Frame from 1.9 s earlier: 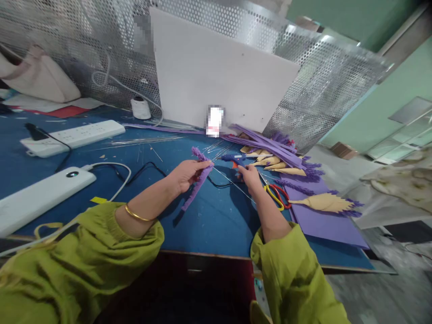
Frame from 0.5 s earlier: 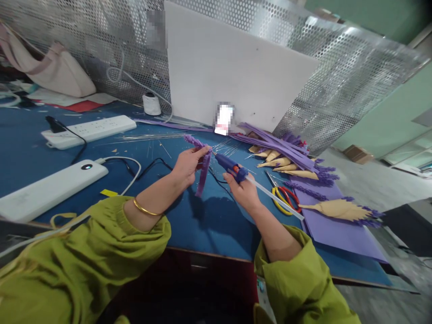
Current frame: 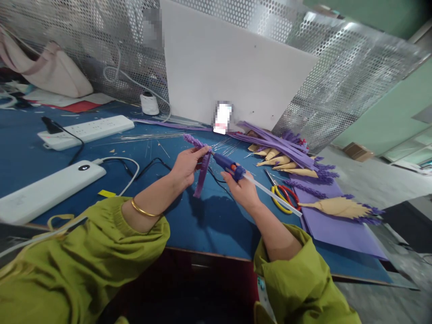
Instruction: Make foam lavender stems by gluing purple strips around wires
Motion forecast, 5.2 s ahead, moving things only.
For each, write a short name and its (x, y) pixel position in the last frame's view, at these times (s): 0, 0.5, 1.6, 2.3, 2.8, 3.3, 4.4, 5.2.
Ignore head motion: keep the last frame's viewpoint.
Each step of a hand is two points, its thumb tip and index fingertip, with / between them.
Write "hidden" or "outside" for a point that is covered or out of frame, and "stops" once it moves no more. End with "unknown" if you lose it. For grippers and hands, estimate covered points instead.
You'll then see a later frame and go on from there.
purple foam lavender stem on wire: (205, 153) (204, 152) (204, 151) (203, 151) (202, 151) (202, 151) (213, 161) (230, 176)
blue hot glue gun: (229, 166) (229, 166) (227, 167) (225, 169) (225, 170) (224, 171) hidden (243, 167)
left hand: (212, 148)/(210, 149) (211, 147)/(209, 148) (210, 146)/(208, 148) (208, 145)/(207, 147) (209, 145)/(206, 147) (208, 144)/(204, 148) (219, 155)/(219, 158) (238, 183)/(236, 185)

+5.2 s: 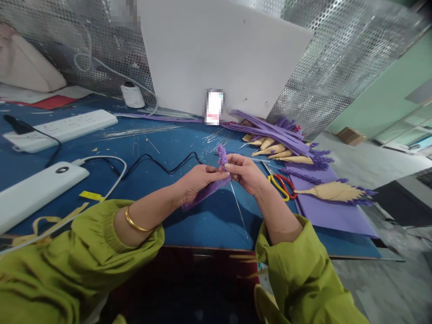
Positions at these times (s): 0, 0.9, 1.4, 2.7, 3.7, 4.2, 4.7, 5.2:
left hand: (231, 175)/(230, 177) (229, 181)/(232, 182) (229, 184)/(231, 184) (228, 184)/(220, 185) (229, 181)/(225, 183) (230, 178)/(228, 177) (230, 179)/(230, 180) (228, 184)/(228, 184)
right hand: (224, 166)/(222, 164) (228, 168)/(224, 166) (224, 173)/(224, 172) (218, 176)/(226, 174) (222, 167)/(223, 166) (227, 165)/(221, 164) (232, 170)/(225, 166) (227, 178)/(227, 175)

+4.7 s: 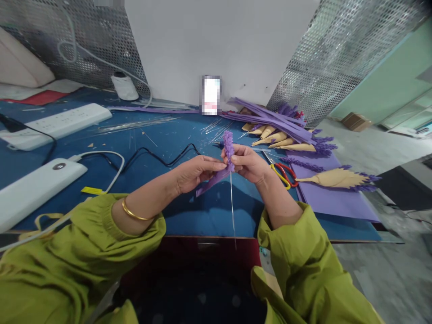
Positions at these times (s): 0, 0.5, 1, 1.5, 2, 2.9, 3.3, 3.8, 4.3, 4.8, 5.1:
purple foam lavender stem on wire: (229, 163) (226, 167) (224, 166) (222, 166) (224, 166) (213, 152) (213, 149) (213, 150) (212, 151) (208, 151) (208, 152)
blue hot glue gun: (222, 146) (222, 146) (222, 146) (222, 146) (222, 146) (222, 146) (222, 146) (222, 146) (222, 146) (222, 146) (233, 148)
left hand: (228, 169)/(228, 170) (226, 175)/(227, 175) (224, 171)/(223, 172) (229, 174)/(226, 173) (230, 171)/(228, 173) (222, 151)/(216, 155) (220, 150)/(218, 151) (221, 151)/(219, 150) (220, 151)/(219, 151) (216, 147)/(214, 149) (216, 148)/(214, 151)
right hand: (229, 159)/(223, 156) (225, 168)/(225, 166) (218, 163)/(226, 162) (216, 165)/(226, 163) (220, 158)/(218, 156) (219, 155)/(221, 162) (220, 161)/(221, 164) (220, 162)/(220, 165) (220, 163)/(220, 166) (231, 147)/(234, 156) (235, 148)/(243, 161)

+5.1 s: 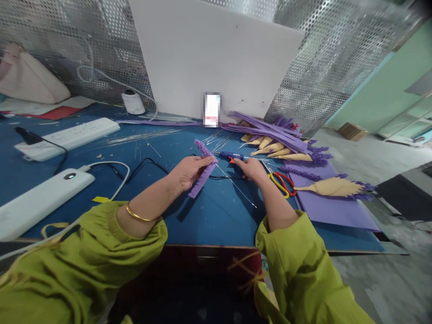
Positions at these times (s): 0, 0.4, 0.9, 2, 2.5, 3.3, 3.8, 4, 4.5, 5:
purple foam lavender stem on wire: (209, 162) (205, 158) (192, 146) (194, 146) (194, 146) (193, 146) (193, 146) (192, 146) (192, 147) (182, 146)
blue hot glue gun: (233, 158) (251, 134) (226, 154) (221, 156) (220, 157) (218, 158) (216, 160) (216, 161) (216, 163) (231, 152)
left hand: (217, 158)/(216, 161) (211, 153)/(211, 156) (199, 142)/(196, 146) (201, 142)/(200, 146) (199, 141)/(198, 145) (200, 141)/(197, 145) (198, 140)/(197, 144) (197, 141)/(197, 143) (195, 141)/(194, 144) (181, 137)/(178, 141)
right hand: (235, 158)/(242, 171) (246, 144)/(250, 144) (225, 157)/(226, 162) (219, 161)/(221, 163) (218, 162)/(220, 160) (216, 164)/(219, 162) (214, 166)/(219, 165) (213, 167)/(219, 166) (212, 169)/(219, 168) (228, 155)/(226, 159)

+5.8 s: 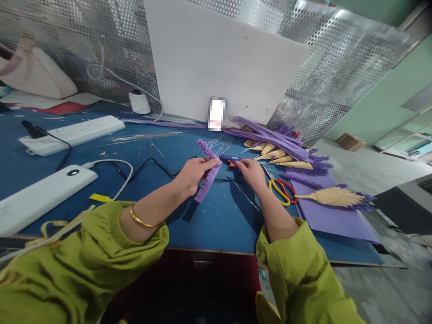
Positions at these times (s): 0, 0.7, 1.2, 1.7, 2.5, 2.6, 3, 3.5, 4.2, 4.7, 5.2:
purple foam lavender stem on wire: (213, 163) (225, 171) (229, 174) (233, 176) (228, 176) (228, 176) (227, 176) (227, 172) (234, 172) (232, 174) (230, 175)
left hand: (222, 160)/(220, 163) (232, 174)/(229, 176) (234, 175)/(231, 179) (232, 183)/(233, 185) (230, 184)/(228, 186) (230, 184)/(228, 186) (231, 183)/(228, 186) (233, 176)/(231, 177) (232, 178)/(235, 181) (232, 182)/(230, 187) (230, 183)/(225, 187)
right hand: (235, 161)/(237, 164) (230, 169)/(225, 165) (230, 171)/(229, 167) (234, 171)/(231, 170) (222, 174)/(230, 173) (221, 174)/(231, 173) (221, 173)/(230, 173) (231, 171)/(224, 166) (235, 170)/(231, 166) (233, 173)/(231, 171) (228, 180)/(232, 175)

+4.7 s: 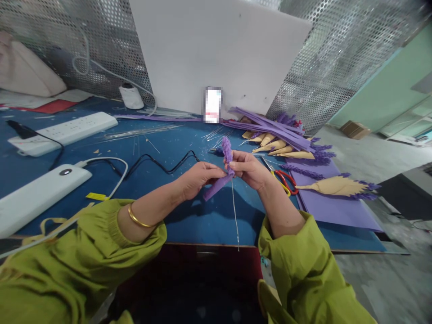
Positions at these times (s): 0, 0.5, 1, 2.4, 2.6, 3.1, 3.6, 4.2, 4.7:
left hand: (228, 175)/(227, 181) (226, 177)/(222, 181) (226, 176)/(226, 176) (225, 170)/(227, 171) (226, 171)/(227, 175) stops
right hand: (228, 166)/(227, 164) (223, 173)/(228, 168) (218, 168)/(227, 166) (228, 164)/(226, 160) (228, 162)/(227, 160) (223, 167)/(227, 165) (217, 165)/(228, 166) (215, 165)/(229, 168) (224, 157)/(222, 158)

